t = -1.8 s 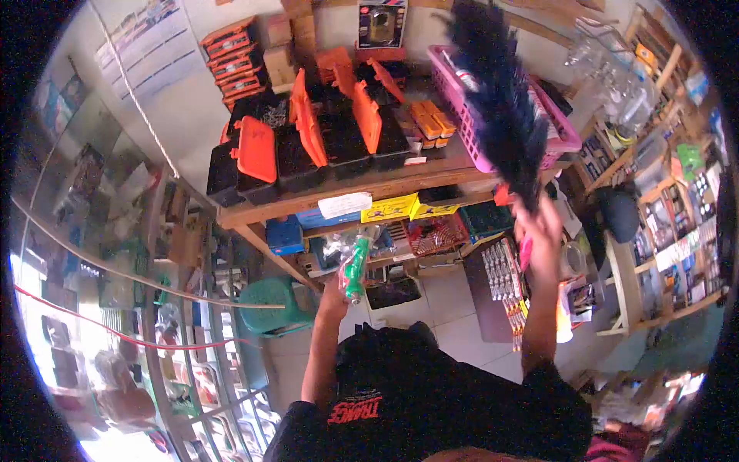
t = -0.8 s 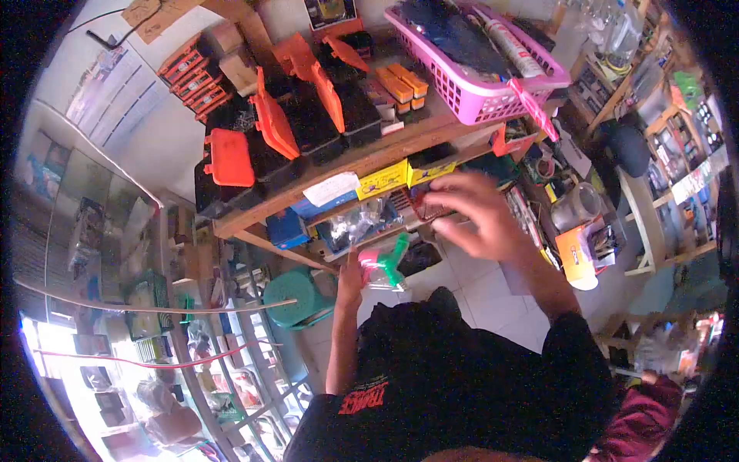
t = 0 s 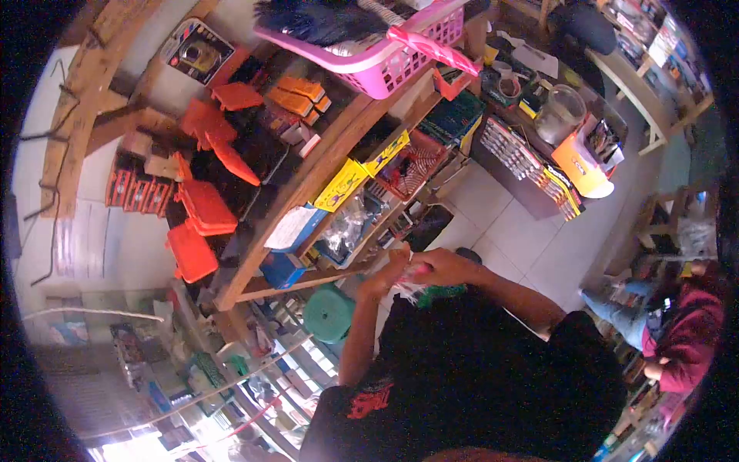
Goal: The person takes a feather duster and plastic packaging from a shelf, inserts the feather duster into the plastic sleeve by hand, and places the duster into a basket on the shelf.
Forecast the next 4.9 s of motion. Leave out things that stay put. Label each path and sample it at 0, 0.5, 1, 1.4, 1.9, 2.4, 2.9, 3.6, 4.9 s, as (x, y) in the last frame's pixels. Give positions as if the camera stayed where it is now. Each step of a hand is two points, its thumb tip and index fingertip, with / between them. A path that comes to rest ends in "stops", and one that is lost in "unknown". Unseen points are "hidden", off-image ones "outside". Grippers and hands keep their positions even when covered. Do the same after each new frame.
green tap in plastic packaging: (425, 286) (453, 281) (467, 202) (395, 156) (391, 145) hidden hidden hidden hidden
yellow cardboard box with flap: (382, 148) (379, 150) (391, 152) (384, 170) (387, 164) (376, 161) (385, 148) (386, 149) (398, 147)
left hand: (403, 251)/(408, 256) (379, 176)/(363, 163) (381, 175)/(377, 171) (401, 198)/(397, 197) (411, 204)/(405, 196) (409, 194)/(399, 187) (386, 169)/(371, 164) (464, 336)/(468, 337) (461, 342)/(463, 342)
right hand: (414, 281)/(411, 267) (444, 259)/(452, 263) (482, 176)/(475, 181) (406, 131)/(407, 142) (377, 134)/(375, 138) (373, 143)/(370, 145) (408, 188)/(395, 184) (427, 197)/(421, 192) (389, 156)/(391, 152)

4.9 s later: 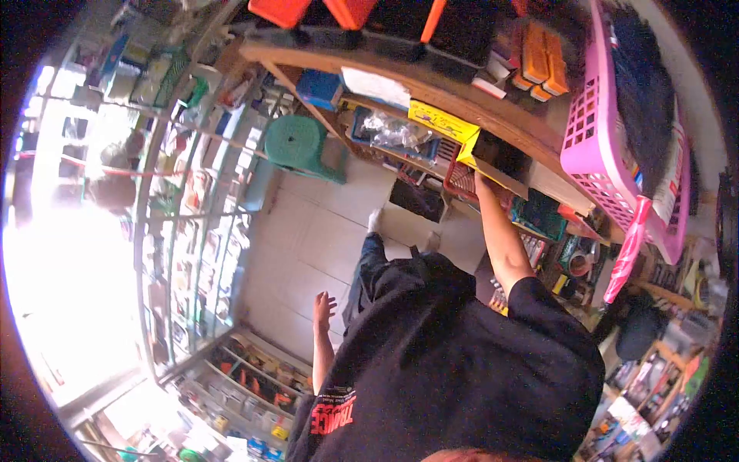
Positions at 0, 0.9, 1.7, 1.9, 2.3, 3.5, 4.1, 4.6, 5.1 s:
purple tap in plastic packaging: hidden hidden hidden (494, 192) (509, 199) (497, 296) (494, 298) (481, 308) (479, 292)
left hand: (325, 293)/(326, 292) (336, 308)/(335, 308) (341, 290)/(336, 284) (350, 291)/(346, 283) (363, 272)/(360, 269) (482, 282)/(487, 275) (486, 300)/(483, 295) (483, 300)/(490, 277) (475, 249)/(500, 238)
right hand: (485, 154)/(488, 154) (506, 156)/(507, 158) (495, 188)/(497, 184) (505, 194)/(506, 195) (521, 210)/(521, 208) (503, 287)/(503, 279) (498, 309)/(499, 299) (487, 303)/(485, 285) (489, 311)/(506, 288)

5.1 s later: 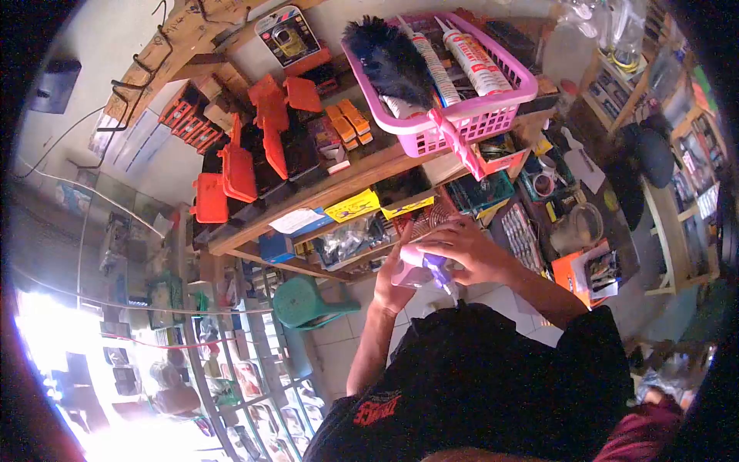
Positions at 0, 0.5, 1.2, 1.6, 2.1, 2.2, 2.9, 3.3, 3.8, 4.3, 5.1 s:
black feather duster with pink handle: (402, 76) (402, 76) (402, 76) (392, 78) (363, 273) (361, 294) (378, 313) (390, 276) (382, 281) (375, 302) (383, 279)
purple tap in plastic packaging: (427, 268) (418, 299) (385, 295) (386, 293) (320, 286) (320, 285) (322, 278) (317, 283) (319, 282) (336, 267) (327, 282)
left hand: (399, 249)/(416, 231) (385, 283)/(400, 263) (360, 286)/(371, 288) (357, 293)/(372, 286) (308, 294)/(312, 280) (307, 296)/(313, 280) (329, 284)/(326, 275) (323, 286)/(328, 274) (311, 303)/(308, 289) (327, 288)/(332, 273) (324, 284)/(329, 268)
right hand: (449, 273)/(420, 247) (430, 290)/(419, 299) (446, 207)/(432, 216) (438, 126)/(428, 124) (433, 308)/(430, 304) (427, 319)/(427, 320) (434, 323)/(429, 314) (443, 313)/(436, 304) (431, 309)/(426, 299) (429, 323)/(425, 313) (433, 312)/(429, 301)

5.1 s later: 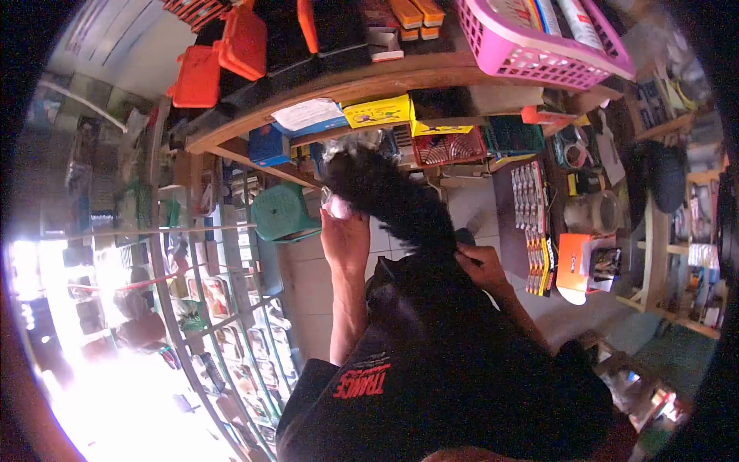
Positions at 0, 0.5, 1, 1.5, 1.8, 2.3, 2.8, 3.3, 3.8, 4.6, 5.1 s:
black feather duster with pink handle: (404, 208) (399, 212) (392, 229) (393, 237) (405, 223) (406, 238) (413, 221) (412, 224) (412, 233) (411, 208) (420, 199)
purple tap in plastic packaging: (338, 201) (328, 215) (348, 199) (331, 208) (326, 231) (376, 267) (366, 251) (342, 233) (345, 227) (349, 220) (354, 215)
left hand: (334, 203)/(345, 182) (331, 212)/(337, 194) (341, 223)/(347, 208) (321, 234)/(331, 214) (303, 239)/(324, 217) (338, 234)/(350, 219) (331, 237)/(345, 232) (324, 242)/(340, 217) (337, 228)/(353, 203) (330, 228)/(340, 205) (329, 226)/(346, 200)
right hand: (456, 259)/(453, 246) (455, 254)/(454, 243) (453, 252)/(455, 253) (457, 260)/(465, 268) (465, 258)/(476, 271) (470, 269)/(483, 277) (472, 261)/(485, 271) (464, 268)/(471, 272) (467, 265)/(483, 275) (467, 250)/(481, 262) (469, 247)/(481, 259)

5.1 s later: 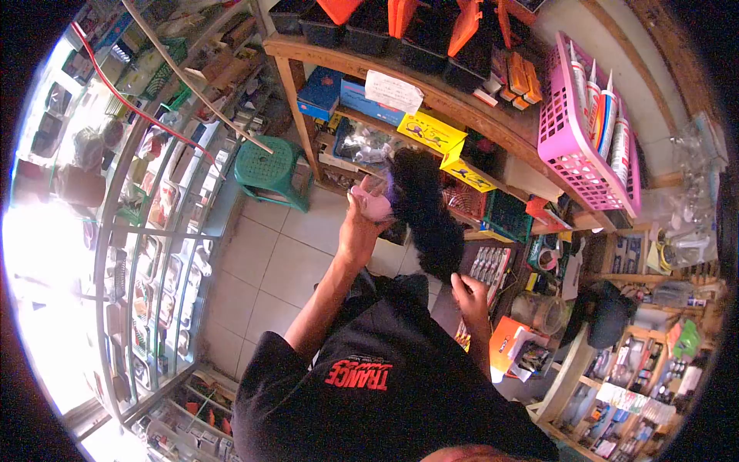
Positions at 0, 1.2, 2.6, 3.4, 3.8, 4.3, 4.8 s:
black feather duster with pink handle: (430, 219) (413, 224) (419, 225) (390, 246) (411, 223) (385, 247) (409, 222)
purple tap in plastic packaging: (376, 199) (369, 205) (368, 209) (389, 200) (361, 207) (381, 198) (360, 203)
left hand: (352, 193)/(374, 181) (356, 196)/(377, 185) (346, 198)/(373, 189) (363, 218)/(371, 195) (343, 198)/(369, 186) (338, 200)/(358, 180) (338, 191)/(365, 179)

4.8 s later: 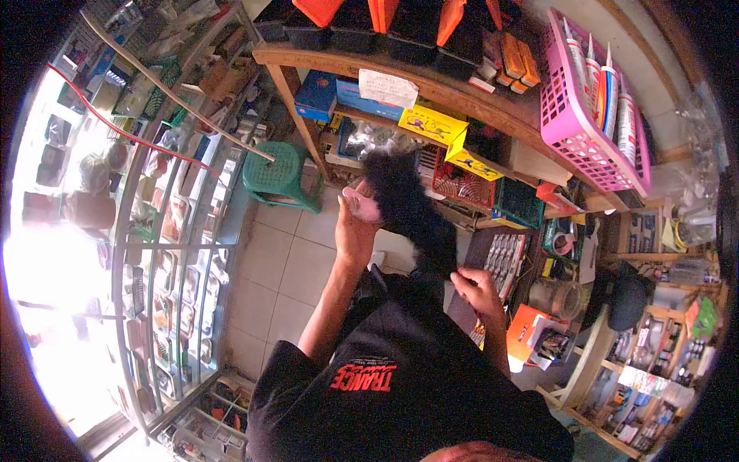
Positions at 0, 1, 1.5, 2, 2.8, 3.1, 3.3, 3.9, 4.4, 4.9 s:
black feather duster with pink handle: (416, 217) (402, 231) (405, 231) (409, 229) (421, 220) (401, 246) (406, 239) (403, 261) (406, 254) (385, 220)
purple tap in plastic packaging: (364, 203) (363, 189) (362, 182) (359, 192) (355, 206) (365, 253) (369, 243) (381, 213) (374, 245) (412, 274)
left hand: (340, 193)/(367, 178) (337, 195)/(353, 179) (335, 192)/(357, 176) (328, 194)/(353, 181) (327, 196)/(348, 185) (345, 201)/(364, 192) (357, 202)/(373, 197) (359, 207)/(375, 205) (379, 217)/(383, 209) (418, 257)/(428, 240)
right hand: (453, 278)/(455, 286) (459, 272)/(461, 281) (461, 276)/(460, 273) (462, 279)/(462, 279) (472, 272)/(475, 284) (465, 281)/(467, 285) (466, 281)/(465, 282) (473, 284)/(478, 293) (468, 288)/(472, 295) (434, 273)/(446, 245)

